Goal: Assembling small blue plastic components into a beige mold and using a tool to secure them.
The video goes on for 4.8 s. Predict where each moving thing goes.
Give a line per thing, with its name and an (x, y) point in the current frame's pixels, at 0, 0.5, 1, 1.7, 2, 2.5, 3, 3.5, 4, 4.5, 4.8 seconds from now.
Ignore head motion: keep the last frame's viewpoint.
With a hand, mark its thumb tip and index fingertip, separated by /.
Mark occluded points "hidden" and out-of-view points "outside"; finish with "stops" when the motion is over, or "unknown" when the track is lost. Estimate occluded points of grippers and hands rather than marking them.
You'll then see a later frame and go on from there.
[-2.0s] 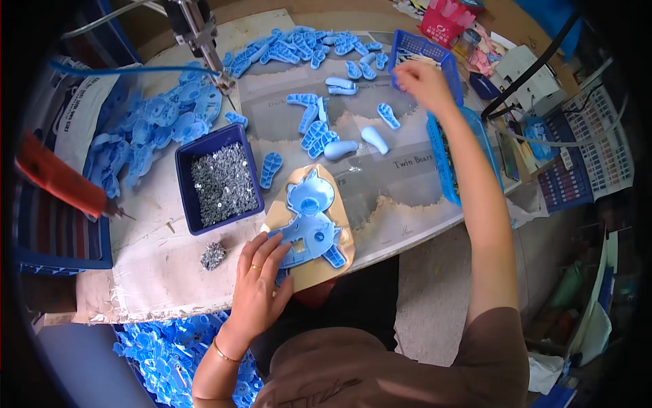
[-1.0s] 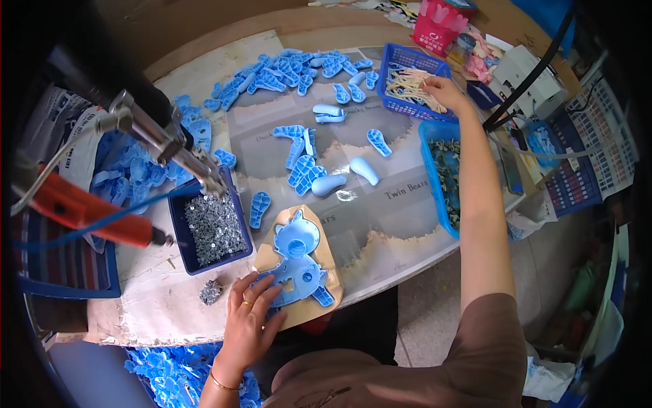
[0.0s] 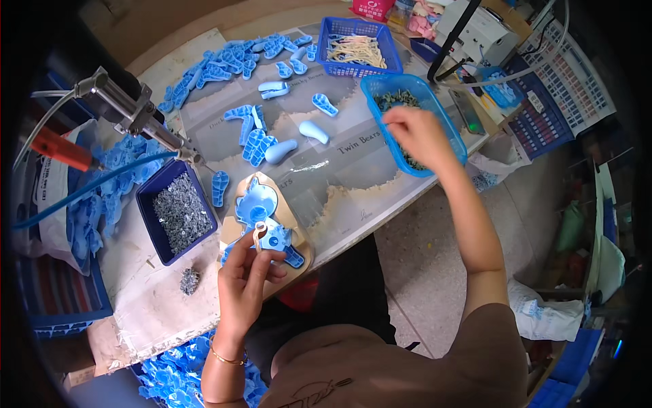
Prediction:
cream plastic lever with ring: (258, 235) (266, 252) (272, 246) (254, 258) (248, 254) (256, 252) (233, 264) stops
orange electric screwdriver: (63, 150) (63, 150) (63, 150) (63, 150) (63, 150) (63, 150) (41, 235) (86, 187) (112, 174) (115, 194) (115, 218)
left hand: (266, 255)/(262, 230) (269, 262)/(272, 254) (278, 250)/(273, 250) (273, 265)/(255, 241) (253, 264)/(234, 241) (251, 261)/(245, 257) (244, 252)/(235, 243) (194, 227)/(186, 228) (200, 224)/(191, 224) (209, 232)/(198, 234) (230, 251)/(215, 252)
right hand: (384, 133)/(382, 125) (411, 133)/(406, 124) (287, 229)/(283, 226) (276, 246)/(267, 234) (278, 235)/(272, 223) (285, 240)/(279, 234) (73, 225)/(66, 184) (94, 201)/(93, 167) (121, 200)/(117, 165) (131, 220)/(121, 197) (139, 253)/(126, 224)

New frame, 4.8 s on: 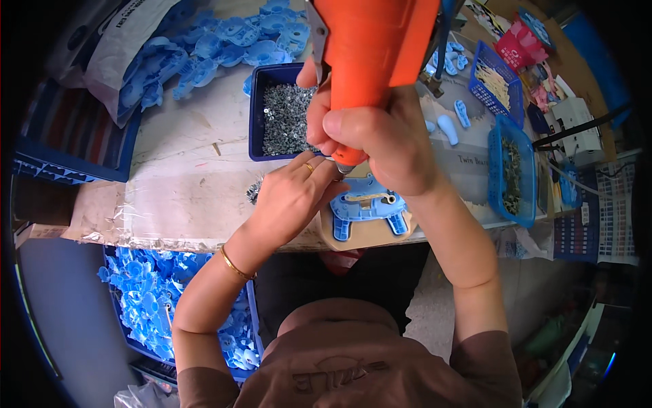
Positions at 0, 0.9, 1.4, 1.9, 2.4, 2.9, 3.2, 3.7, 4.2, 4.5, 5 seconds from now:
blue plastic toy body shell: (371, 194) (371, 194) (371, 194) (371, 194) (387, 184) (382, 179) (382, 184) (357, 228) hidden hidden hidden
orange electric screwdriver: (367, 61) (387, 90) (376, 99) (326, 66) outside stops
black pneumatic screwdriver with hoses: (448, 20) (448, 20) (448, 20) (448, 20) (431, 31) (464, 117) (460, 115) outside stops
beige plastic mold: (372, 204) (372, 204) (372, 204) (372, 204) (386, 193) (371, 190) stops
blue plastic toy leg: (397, 223) (397, 223) (397, 223) (397, 223) (397, 223) (397, 223) (397, 223) (335, 288) hidden hidden hidden
blue plastic toy leg: (341, 228) (341, 228) (341, 228) (341, 228) hidden hidden hidden (289, 262) hidden hidden hidden
blue plastic toy leg: (427, 68) (427, 68) (427, 68) (427, 68) (427, 68) (427, 68) (427, 68) (427, 68) (423, 61) (428, 94) (392, 196)
left hand: (342, 185)/(329, 177) (359, 219)/(340, 167) (359, 207)/(346, 174) (353, 215)/(331, 169) (363, 230)/(368, 206) (376, 223)/(380, 206) (373, 222)/(376, 209) (306, 272)/(316, 258) (153, 333)/(136, 317) (279, 277)/(290, 247) (380, 233)/(402, 210)
right hand: (328, 123)/(302, 80) (331, 155)/(323, 127) (329, 155)/(330, 130) (322, 142)/(324, 86) unknown

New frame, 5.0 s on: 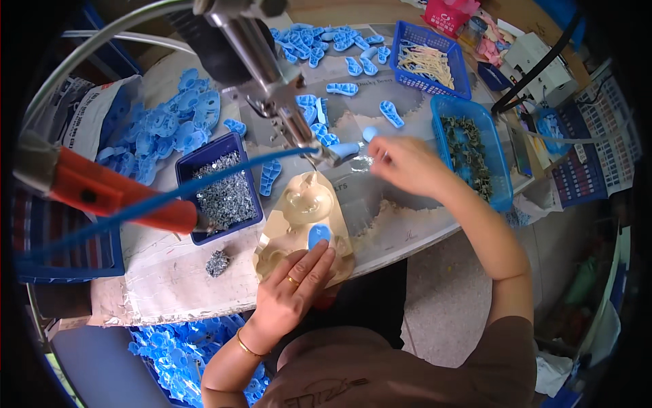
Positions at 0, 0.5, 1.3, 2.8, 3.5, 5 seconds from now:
blue plastic toy leg: (320, 241) (324, 250) (335, 262) stops
blue plastic toy leg: (370, 135) (352, 166) (293, 266) hidden (292, 272) hidden
blue plastic toy body shell: hidden hidden hidden (318, 238) (319, 218) (309, 231)
left hand: (323, 275)/(331, 252) (340, 287)/(339, 267) (164, 190)/(153, 179) (179, 358)/(156, 347) (228, 317)/(221, 313) (285, 278)/(284, 252)
right hand: (378, 178)/(370, 159) (367, 160)/(348, 150) (305, 292)/(295, 275) (327, 277)/(320, 231) (323, 259)/(298, 248) (439, 79)/(436, 74)

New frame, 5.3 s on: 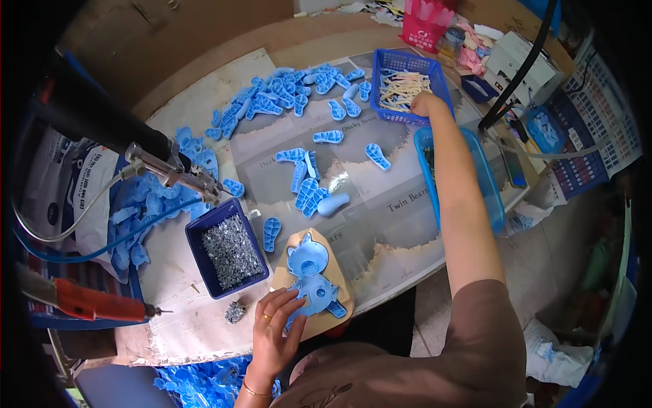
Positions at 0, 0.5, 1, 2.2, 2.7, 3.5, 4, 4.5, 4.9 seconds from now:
blue plastic lever with ring: hidden hidden (387, 100) (305, 287) (300, 289) (304, 298) (305, 303) (302, 295) (304, 294)
left hand: (301, 319)/(299, 303) (313, 315)/(316, 300) (318, 303)/(316, 280) (299, 289)/(304, 283) (294, 291)/(300, 283) (305, 298)/(297, 294) (308, 305)/(306, 299) (298, 306)/(282, 290) (297, 303)/(285, 295)
right hand: (404, 114)/(407, 109) (403, 101)/(409, 100) (381, 109)/(388, 109) (449, 174)/(448, 167) (443, 166)/(444, 158) (308, 285)/(311, 286) (312, 298)/(310, 295) (320, 285)/(319, 275) (321, 284)/(320, 274)

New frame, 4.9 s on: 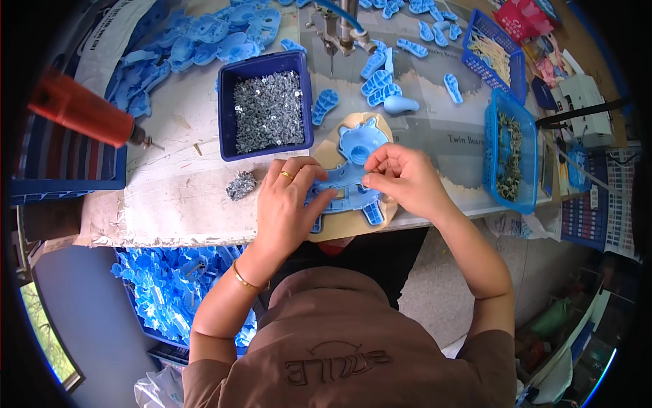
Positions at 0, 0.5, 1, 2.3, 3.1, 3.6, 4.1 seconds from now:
orange electric screwdriver: (84, 110) (107, 67) (136, 29) (286, 105) (334, 90) (319, 107) (187, 108)
blue plastic lever with ring: (344, 186) (342, 190) (333, 194) stops
left hand: (327, 195)/(319, 180) (326, 196)/(321, 192) (306, 170)/(301, 165) (333, 177)/(319, 165) (336, 205)/(320, 158) (333, 195)/(319, 159) (328, 212)/(312, 177)
right hand: (364, 182)/(366, 171) (366, 186)/(363, 176) (141, 87)/(166, 10) (256, 137)/(251, 84) (289, 155)/(276, 124) (281, 170)/(274, 141) (270, 131)/(281, 56)

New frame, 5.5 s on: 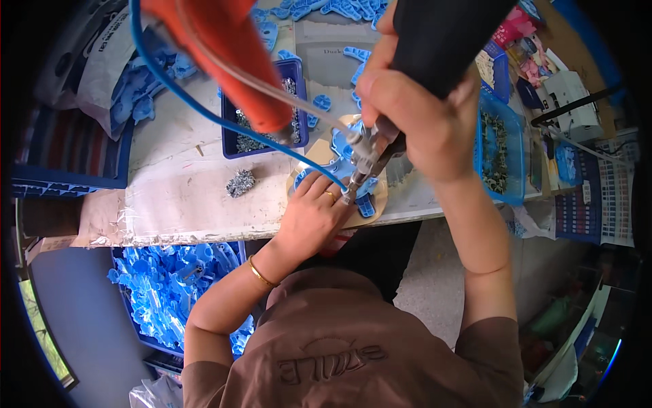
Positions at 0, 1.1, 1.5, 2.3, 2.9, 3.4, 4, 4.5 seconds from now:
black pneumatic screwdriver with hoses: (418, 82) outside stops
blue plastic toy leg: hidden (367, 67) (369, 161) (304, 173) (313, 191) (312, 202) stops
blue plastic toy leg: hidden hidden hidden (427, 22) (364, 182) (357, 198) stops
blue plastic toy body shell: hidden hidden hidden hidden hidden hidden (174, 89) (246, 187)
left hand: (345, 208)/(350, 189) (131, 311)/(125, 310) (349, 219)/(371, 186) (295, 222)/(301, 194) (310, 231)/(318, 208) (201, 97)/(204, 82) (145, 118)/(151, 116) (191, 206)/(203, 183)
right hand: (398, 25)/outside (361, 70)/(373, 58) (364, 180)/(348, 165) (426, 28)/(426, 21) (360, 188)/(351, 176) (356, 187)/(346, 178) (348, 183)/(340, 178) (283, 224)/(277, 163)

